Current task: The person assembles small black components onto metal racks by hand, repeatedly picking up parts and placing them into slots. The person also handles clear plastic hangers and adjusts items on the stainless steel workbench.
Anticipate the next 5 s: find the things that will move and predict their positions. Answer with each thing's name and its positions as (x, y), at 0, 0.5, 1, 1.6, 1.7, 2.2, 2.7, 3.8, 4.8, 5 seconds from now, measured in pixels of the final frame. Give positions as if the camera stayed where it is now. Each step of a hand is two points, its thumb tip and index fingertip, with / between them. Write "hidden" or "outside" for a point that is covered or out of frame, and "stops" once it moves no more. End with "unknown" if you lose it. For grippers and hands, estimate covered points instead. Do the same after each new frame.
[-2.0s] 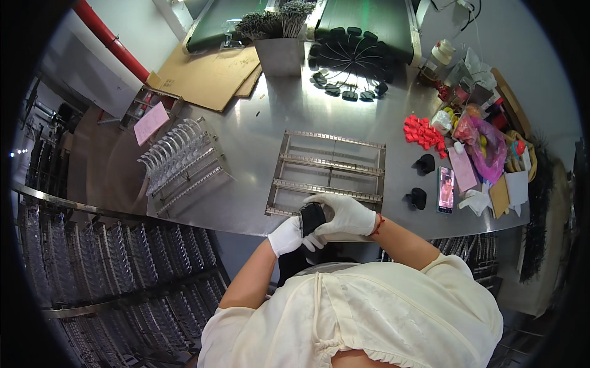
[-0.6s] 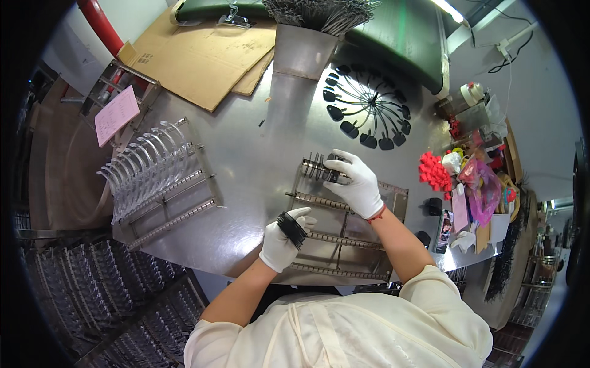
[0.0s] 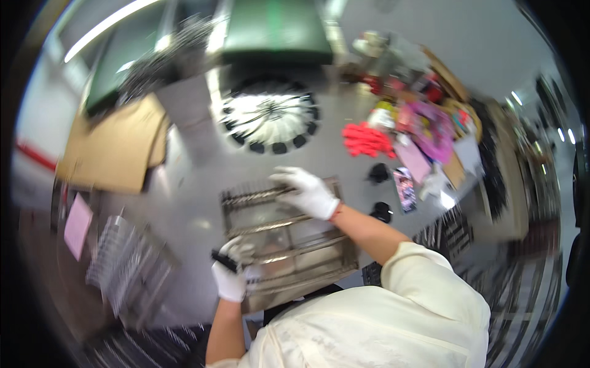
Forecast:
stack of black lenses: (224, 261) (246, 255) (323, 189) (304, 185) (312, 184) (328, 182) (317, 186) (331, 186) stops
thin metal wire rod: hidden hidden hidden hidden hidden hidden hidden hidden (73, 173) (180, 203)
left hand: (239, 255)/(240, 239) (246, 252)/(247, 241) (278, 247)/(281, 238) (276, 243)/(276, 234) (273, 243)/(275, 235) (270, 244)/(273, 235) (274, 238)/(277, 231) (162, 164)/(166, 160) (43, 181)/(52, 166) (150, 191)/(157, 192)
right hand: (282, 201)/(273, 179) (272, 256)/(253, 217) (304, 206)/(298, 181) (290, 202)/(281, 195) (296, 202)/(286, 193) (322, 199)/(311, 185) (328, 195)/(319, 170) (309, 219)/(314, 186) (297, 288)/(303, 273) (302, 287)/(306, 267)

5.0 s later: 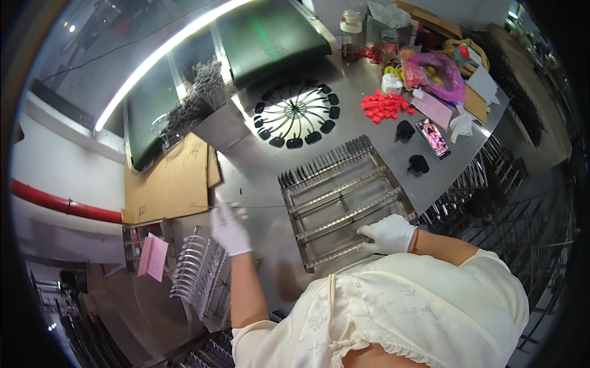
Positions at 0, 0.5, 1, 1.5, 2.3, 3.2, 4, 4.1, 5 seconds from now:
slotted metal rack: (345, 204) (356, 208) (351, 208) (348, 207) (347, 205) (340, 205) (331, 208) (333, 204) (337, 195)
thin metal wire rod: (242, 206) (242, 193) (281, 199) (289, 186) (304, 173) (305, 170) hidden hidden hidden
left hand: (215, 203)/(220, 203) (214, 188)/(221, 189) (245, 203)/(254, 204) (254, 196)/(262, 194) (253, 193)/(260, 197) (262, 192)/(269, 196) (276, 205)/(268, 197) (277, 204)/(272, 198) (249, 303)/(235, 295)
right hand: (360, 250)/(362, 232) (376, 254)/(377, 236) (369, 249)/(377, 238) (360, 248)/(371, 236) (354, 246)/(366, 237) (354, 248)/(366, 236) (350, 111)/(342, 114) (352, 108)/(345, 107) (196, 166)/(199, 156)

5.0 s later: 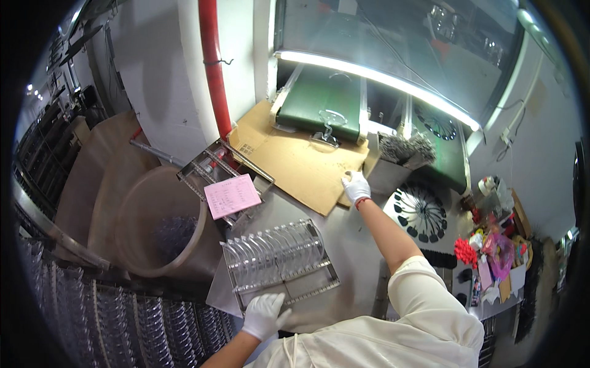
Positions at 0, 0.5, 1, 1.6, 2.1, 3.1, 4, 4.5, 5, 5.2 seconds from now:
clear curved plastic piece: (330, 124) (330, 121) (322, 171) (186, 308) (192, 306) (246, 311) (268, 313) (259, 304) stops
clear curved plastic piece: (333, 121) (332, 117) (337, 172) (275, 309) (263, 301) (272, 316) (274, 313) (262, 303) stops
left hand: (290, 312)/(285, 296) (290, 310)/(281, 308) (294, 297)/(283, 292) (207, 307)/(212, 312) (204, 316)/(204, 316) (242, 315)/(250, 323) (268, 291)/(276, 279) (236, 324)/(247, 296) (410, 304)/(410, 296) (409, 303)/(410, 296)
right hand: (341, 178)/(347, 174) (323, 150)/(330, 130) (344, 171)/(338, 166) (270, 301)/(275, 304) (258, 295)/(273, 302) (262, 301)/(258, 300) (308, 272)/(310, 271) (395, 272)/(390, 272) (448, 224)/(446, 225) (426, 219)/(426, 219)

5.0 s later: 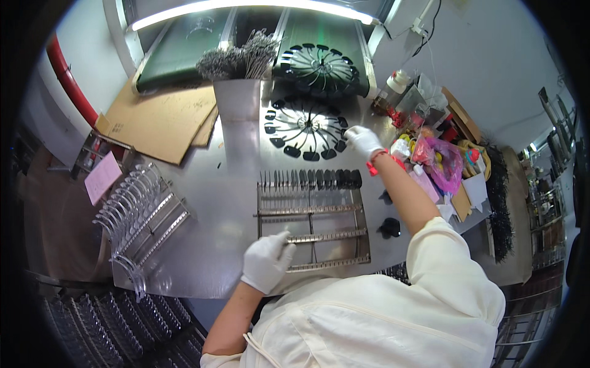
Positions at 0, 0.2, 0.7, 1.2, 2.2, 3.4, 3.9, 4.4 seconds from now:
black spoked lens holder: (306, 128) (306, 128) (325, 132) (320, 92) (313, 158) (318, 226) (313, 176) (230, 153)
black spoked lens holder: (319, 68) (319, 68) (319, 68) (321, 79) (322, 161) (336, 254) (327, 187) (230, 156)
left hand: (290, 247)/(286, 235) (299, 243)/(297, 233) (297, 247)/(285, 242) (298, 251)/(284, 247) (349, 208)/(359, 178) (274, 306)/(337, 273) (321, 256)/(346, 210) (258, 175)/(275, 153)
right hand: (346, 132)/(347, 134) (324, 133)/(326, 133) (342, 146)/(344, 144) (329, 98)/(330, 101) (312, 208)/(308, 178) (348, 200)/(351, 177) (376, 182)/(382, 150) (389, 228)/(387, 220)

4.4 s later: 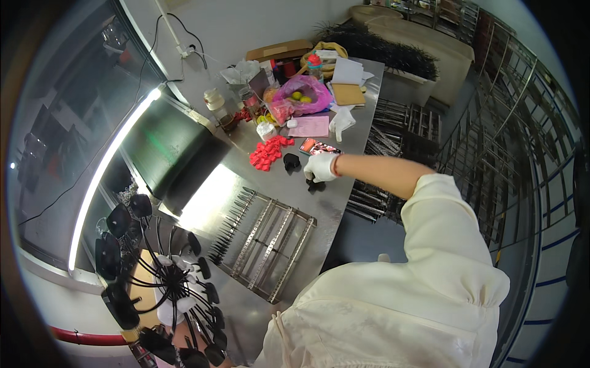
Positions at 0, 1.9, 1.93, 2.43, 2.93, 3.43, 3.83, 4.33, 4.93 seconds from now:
black spoked lens holder: (171, 281) (182, 237) (182, 235) (192, 245) (202, 253) (215, 285) (177, 267) (206, 263) (198, 260)
black spoked lens holder: (169, 284) hidden hidden hidden (198, 256) (214, 291) (176, 272) (204, 269) (195, 264)
left hand: (183, 278)/(183, 258) (230, 273)/(198, 227) (231, 274)/(200, 227) (207, 258)/(175, 226) (209, 247)/(183, 220) (238, 271)/(236, 252) (164, 261)/(155, 231) (189, 249)/(189, 235) (191, 249)/(171, 236)
right hand: (313, 186)/(306, 183) (243, 230)/(230, 220) (217, 223)/(203, 204) (284, 244)/(278, 249) (257, 251)/(250, 250) (207, 261)/(203, 247) (250, 233)/(241, 226) (247, 233)/(234, 231) (250, 252)/(241, 251)

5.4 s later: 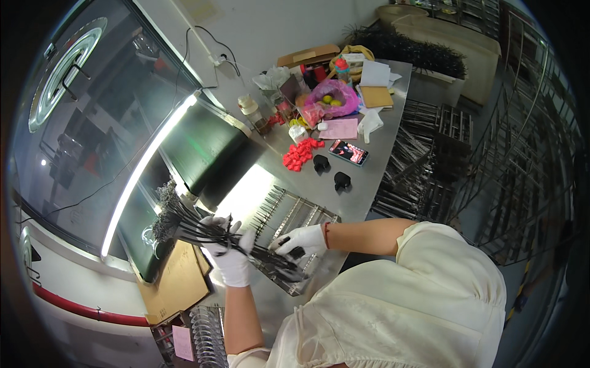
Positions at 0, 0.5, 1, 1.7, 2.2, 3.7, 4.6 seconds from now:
black spoked lens holder: (230, 241) (245, 232) (254, 227) (247, 225) (197, 143) hidden hidden
black spoked lens holder: (228, 244) (249, 236) (261, 234) (251, 229) (197, 146) hidden hidden
stack of black lenses: (296, 252) (303, 260) (310, 269) (314, 257) (349, 223) (312, 256) (262, 243)
stack of black lenses: hidden hidden hidden hidden hidden (311, 263) (282, 286)
left hand: (249, 231)/(213, 217) (273, 225)/(232, 209) (272, 237)/(248, 211) (264, 226)/(240, 202) (203, 109)/(194, 110) (327, 262)/(328, 254) (287, 277)/(278, 267)
right hand: (278, 253)/(267, 251) (284, 253)/(275, 256) (286, 266)/(278, 269) (300, 254)/(293, 259) (330, 220)/(325, 225) (320, 261)/(295, 256) (269, 247)/(254, 239)

